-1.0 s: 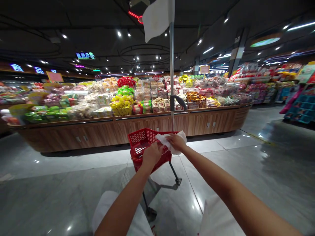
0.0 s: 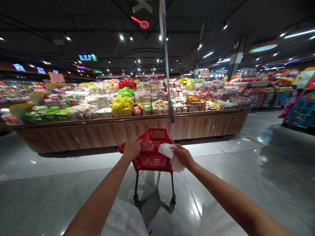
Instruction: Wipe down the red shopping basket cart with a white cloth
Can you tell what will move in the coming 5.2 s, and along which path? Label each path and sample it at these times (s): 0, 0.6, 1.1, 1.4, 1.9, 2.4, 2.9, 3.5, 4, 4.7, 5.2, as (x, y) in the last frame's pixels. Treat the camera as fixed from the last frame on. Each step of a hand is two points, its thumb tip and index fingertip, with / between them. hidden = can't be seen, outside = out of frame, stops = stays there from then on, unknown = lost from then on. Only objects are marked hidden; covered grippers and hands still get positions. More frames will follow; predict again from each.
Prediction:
red shopping cart with flag: (152, 152) (155, 151) (159, 151) (162, 152) (164, 154) (167, 158) (167, 157) (166, 156) (164, 157) (163, 158) (162, 159)
white cloth: (172, 156) (169, 159) (166, 161) (170, 162) (171, 163) (169, 166) (168, 163) (176, 163) (183, 165) (173, 167) (170, 168)
left hand: (142, 143)/(144, 141) (167, 154)/(163, 157) (153, 156)/(153, 161) (148, 155)/(148, 160) (153, 157)/(155, 155) (162, 159)/(157, 157) (162, 159)/(158, 153) (159, 157)/(157, 159) (156, 157)/(156, 159) (150, 157)/(150, 159) (151, 157)/(150, 160)
right hand: (173, 151)/(168, 149) (171, 148)/(167, 143) (164, 153)/(160, 153) (165, 153)/(162, 152) (165, 154)/(162, 153) (166, 152)/(163, 152) (159, 163)/(157, 155) (169, 160)/(167, 158) (181, 161)/(179, 157) (173, 165)/(172, 157) (170, 165)/(167, 160)

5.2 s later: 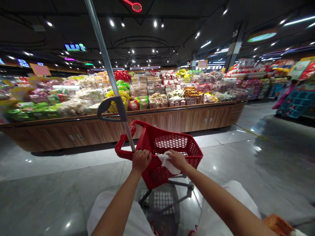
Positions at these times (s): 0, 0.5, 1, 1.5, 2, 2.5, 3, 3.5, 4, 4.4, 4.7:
red shopping cart with flag: (160, 154) (165, 152) (162, 152) (157, 150) (153, 144) (152, 145) (154, 145) (154, 144) stops
white cloth: (169, 163) (160, 162) (172, 162) (190, 162) (178, 165) (183, 159) (181, 169) (163, 159) (160, 163) (169, 164) (162, 163)
left hand: (149, 153)/(149, 156) (154, 152)/(153, 155) (151, 150)/(150, 153) (146, 147)/(144, 145) (171, 158)/(170, 161) (163, 162)/(162, 164) (163, 162)/(163, 159) (161, 158)/(158, 155) (158, 160)/(153, 155) (167, 160)/(164, 150) (166, 168)/(165, 156)
right hand: (169, 160)/(166, 156) (158, 158)/(157, 154) (170, 159)/(168, 153) (186, 157)/(185, 153) (182, 165)/(177, 162) (184, 158)/(181, 157) (178, 162)/(174, 160) (167, 154)/(168, 145) (162, 153)/(164, 156) (167, 152)/(168, 154) (168, 163)/(166, 163)

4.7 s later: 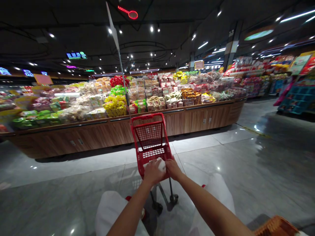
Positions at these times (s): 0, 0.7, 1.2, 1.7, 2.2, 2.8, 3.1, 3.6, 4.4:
red shopping cart with flag: (151, 146) (152, 146) (152, 147) (154, 147) (156, 145) (159, 149) (161, 147) (162, 149) (160, 153)
white cloth: (158, 166) (164, 171) (153, 177) (160, 178) (159, 179) (154, 167) (160, 161) (155, 158) (164, 166)
left hand: (162, 171)/(161, 160) (168, 177)/(165, 163) (150, 181)/(155, 171) (158, 176)/(161, 171) (158, 176)/(161, 170) (154, 162)/(159, 159) (166, 171)/(170, 162) (159, 160)/(163, 157) (173, 164)/(172, 161)
right hand: (165, 166)/(163, 166) (166, 171)/(164, 168) (167, 167)/(167, 171) (171, 166)/(171, 169) (162, 168)/(161, 171) (174, 168)/(175, 173) (167, 170)/(167, 167) (173, 169)/(173, 169) (178, 167)/(177, 167)

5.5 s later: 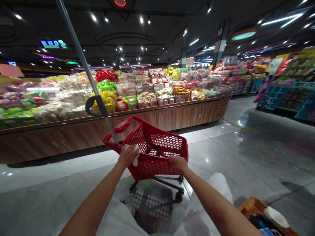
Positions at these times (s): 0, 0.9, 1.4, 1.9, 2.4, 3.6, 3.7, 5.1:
red shopping cart with flag: (150, 149) (150, 149) (149, 152) (149, 151) (148, 151) (158, 145) (158, 144) (161, 138)
white cloth: (135, 157) (138, 156) (132, 160) (149, 157) (132, 159) (128, 149) (131, 153) (148, 141)
left hand: (140, 153)/(140, 151) (144, 153)/(144, 152) (133, 156)/(137, 153) (153, 156)/(156, 153) (145, 156)/(147, 152) (129, 153)/(136, 145) (134, 153)/(141, 145) (151, 133)/(153, 130)
right hand: (170, 160)/(169, 161) (166, 158)/(165, 158) (160, 161)/(157, 156) (161, 158)/(159, 154) (159, 164)/(157, 154) (138, 146)/(139, 146) (143, 145)/(145, 147) (166, 138)/(166, 141)

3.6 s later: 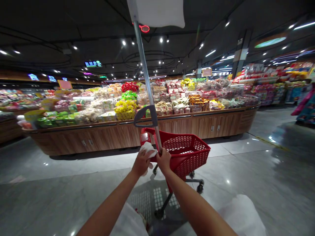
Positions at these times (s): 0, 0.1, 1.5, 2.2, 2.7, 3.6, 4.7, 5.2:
red shopping cart with flag: (176, 153) (177, 152) (179, 147) (176, 148) stops
white cloth: (148, 154) (150, 158) (167, 148) (164, 148) (162, 151) (166, 149) (159, 157) (164, 160)
left hand: (148, 158)/(155, 151) (153, 158)/(160, 152) (170, 140)/(171, 138) (167, 145)/(168, 142) (165, 145)/(168, 143) (171, 150)/(171, 145) (163, 141)/(163, 145) (164, 152)/(166, 148)
right hand: (157, 152)/(158, 152) (162, 152)/(163, 154) (184, 148)/(184, 151) (187, 147)/(186, 152) (185, 147)/(185, 151) (185, 148)/(185, 154) (188, 147)/(188, 152) (175, 147)/(172, 145)

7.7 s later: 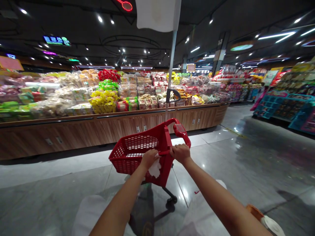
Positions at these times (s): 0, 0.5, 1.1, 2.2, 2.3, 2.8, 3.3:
white cloth: (155, 167) (165, 166) (160, 167) (142, 173) (159, 166) (129, 175) (149, 169)
left hand: (159, 156)/(157, 155) (167, 151)/(169, 148) (166, 155)/(165, 149) (149, 160)/(149, 158) (162, 155)/(161, 152) (134, 164)/(134, 163) (151, 160)/(152, 157)
right hand: (171, 147)/(174, 150) (170, 147)/(172, 151) (170, 146)/(173, 150) (173, 143)/(175, 148) (172, 143)/(174, 147) (176, 141)/(178, 145) (162, 152)/(164, 153)

